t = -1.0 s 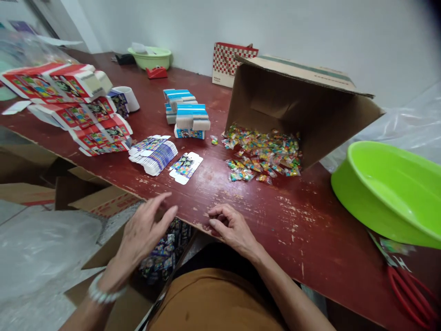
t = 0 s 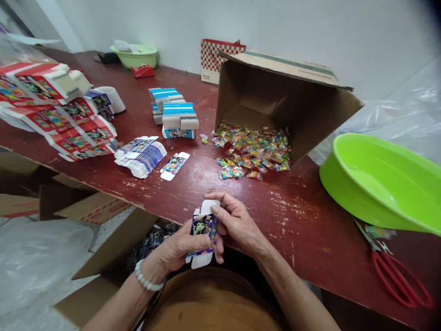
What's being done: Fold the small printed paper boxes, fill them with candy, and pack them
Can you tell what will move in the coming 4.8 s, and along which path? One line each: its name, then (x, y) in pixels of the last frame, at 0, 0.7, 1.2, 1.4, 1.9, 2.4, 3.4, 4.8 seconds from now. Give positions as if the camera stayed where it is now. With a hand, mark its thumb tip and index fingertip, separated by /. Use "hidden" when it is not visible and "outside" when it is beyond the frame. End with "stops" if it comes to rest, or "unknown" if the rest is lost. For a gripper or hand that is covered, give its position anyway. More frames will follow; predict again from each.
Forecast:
small purple printed paper box: (203, 233) (211, 216) (206, 230) (205, 228) (208, 227) (204, 232) (190, 218) (196, 220)
colorful wrapped candy: hidden hidden hidden hidden hidden hidden (222, 177) (216, 207)
left hand: (211, 239)/(220, 241) (216, 217)/(200, 195) (210, 211)/(204, 204) (208, 208)/(206, 202) (203, 205)/(216, 200) (204, 208)/(213, 200) (194, 199)/(198, 193) (202, 219)/(199, 218)
right hand: (210, 209)/(205, 199) (220, 200)/(222, 191) (213, 206)/(215, 199) (214, 206)/(215, 208) (210, 207)/(214, 208) (213, 212)/(214, 215) (219, 184)/(215, 177) (224, 206)/(219, 203)

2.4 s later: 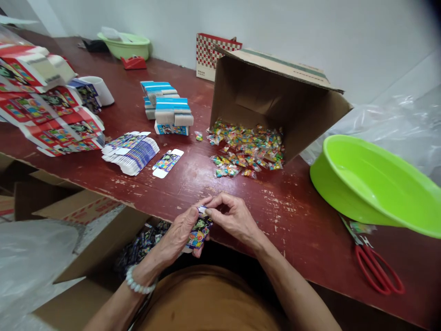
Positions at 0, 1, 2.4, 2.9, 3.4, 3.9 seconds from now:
small purple printed paper box: (198, 232) (185, 219) (191, 218) (188, 233) (191, 237) (186, 238)
colorful wrapped candy: hidden (217, 176) (210, 206) (202, 217) hidden hidden
left hand: (198, 207)/(207, 199) (188, 198)/(192, 193) (196, 219)/(193, 217) (201, 230)/(200, 221) (200, 213)/(205, 215) (184, 200)/(206, 203)
right hand: (207, 211)/(208, 214) (214, 183)/(210, 176) (218, 206)/(214, 202) (204, 213)/(205, 209) (199, 218)/(199, 207) (196, 216)/(195, 220)

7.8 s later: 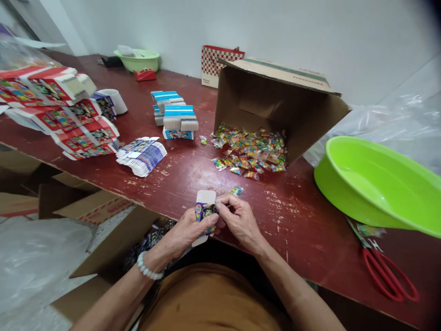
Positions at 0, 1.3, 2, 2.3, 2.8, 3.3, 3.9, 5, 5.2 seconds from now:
small purple printed paper box: (205, 216) (201, 229) (204, 228) (205, 228) (209, 223) (207, 227) (212, 229) (215, 233) (211, 225)
colorful wrapped candy: (236, 191) (236, 191) (236, 191) (236, 191) (236, 191) (236, 191) (236, 191) (218, 197) (221, 198)
left hand: (222, 217)/(218, 220) (201, 201)/(217, 205) (204, 204)/(216, 222) (207, 207)/(221, 215) (208, 203)/(215, 197) (204, 202)/(215, 228) (211, 205)/(217, 199) (221, 241)/(225, 223) (219, 230)/(223, 208)
right hand: (219, 203)/(217, 211) (210, 209)/(209, 211) (211, 204)/(212, 209) (209, 206)/(208, 213) (213, 206)/(214, 214) (211, 209)/(208, 211) (209, 212)/(205, 207) (220, 200)/(220, 191) (223, 199)/(222, 193)

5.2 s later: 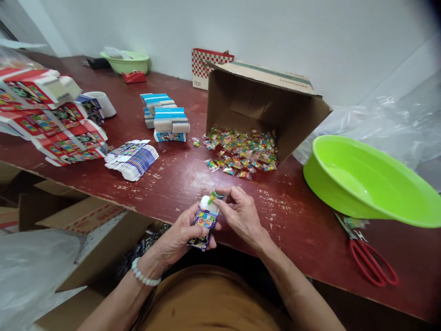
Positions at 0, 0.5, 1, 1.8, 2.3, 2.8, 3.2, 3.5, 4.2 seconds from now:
small purple printed paper box: (203, 225) (201, 227) (197, 224) (197, 228) (193, 231) (192, 230) (192, 232) (191, 230) (186, 230)
left hand: (213, 230)/(216, 208) (202, 202)/(213, 206) (206, 203)/(209, 202) (204, 207)/(204, 203) (193, 199)/(207, 200) (194, 207)/(204, 199) (193, 208)/(204, 203) (192, 202)/(203, 201) (190, 206)/(202, 199)
right hand: (216, 199)/(214, 194) (209, 206)/(207, 205) (205, 213)/(206, 201) (201, 214)/(206, 215) (202, 215)/(204, 216) (202, 211)/(204, 195) (203, 212)/(204, 214) (199, 216)/(196, 216) (188, 225)/(188, 216)

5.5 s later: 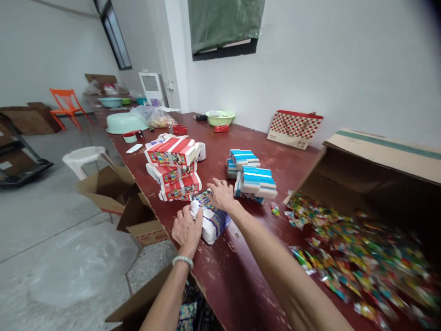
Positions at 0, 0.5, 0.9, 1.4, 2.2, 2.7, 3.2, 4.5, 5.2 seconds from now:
stack of flat purple box blanks: (210, 217) (209, 216) (213, 220) (218, 222) (239, 251) (253, 264) (247, 252) (266, 277) (266, 277)
left hand: (199, 210)/(192, 208) (215, 230)/(193, 212) (210, 231)/(194, 212) (213, 233)/(198, 213) (230, 230)/(226, 218) (243, 244)/(239, 232) (245, 235)/(235, 227) outside outside
right hand: (208, 193)/(207, 186) (200, 198)/(202, 194) (204, 204)/(206, 202) (206, 212)/(215, 205) (237, 262)/(239, 234) (247, 294)/(256, 246) (244, 285)/(250, 240) outside outside

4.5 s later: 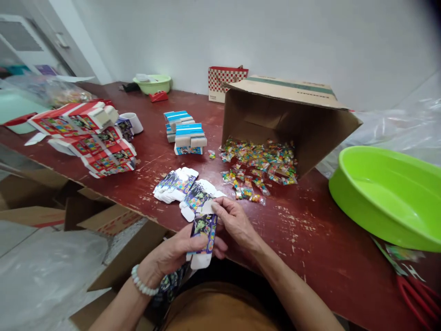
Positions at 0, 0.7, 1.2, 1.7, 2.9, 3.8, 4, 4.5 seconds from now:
small purple printed paper box: (203, 235) (208, 231) (207, 255) (204, 254) (195, 293) (202, 248) (198, 253) (200, 259)
colorful wrapped candy: hidden hidden hidden hidden (249, 192) (206, 240) hidden hidden
left hand: (211, 241)/(219, 241) (217, 234)/(213, 221) (209, 236)/(209, 233) (205, 226)/(218, 240) (195, 297)/(194, 284) (210, 250)/(211, 233) (195, 227)/(209, 229) (194, 221)/(215, 220)
right hand: (210, 205)/(209, 210) (215, 219)/(218, 216) (215, 230)/(220, 233) (214, 233)/(213, 237) (248, 191)/(248, 191) (212, 232)/(206, 229) (215, 223)/(215, 215) (207, 241)/(204, 244)

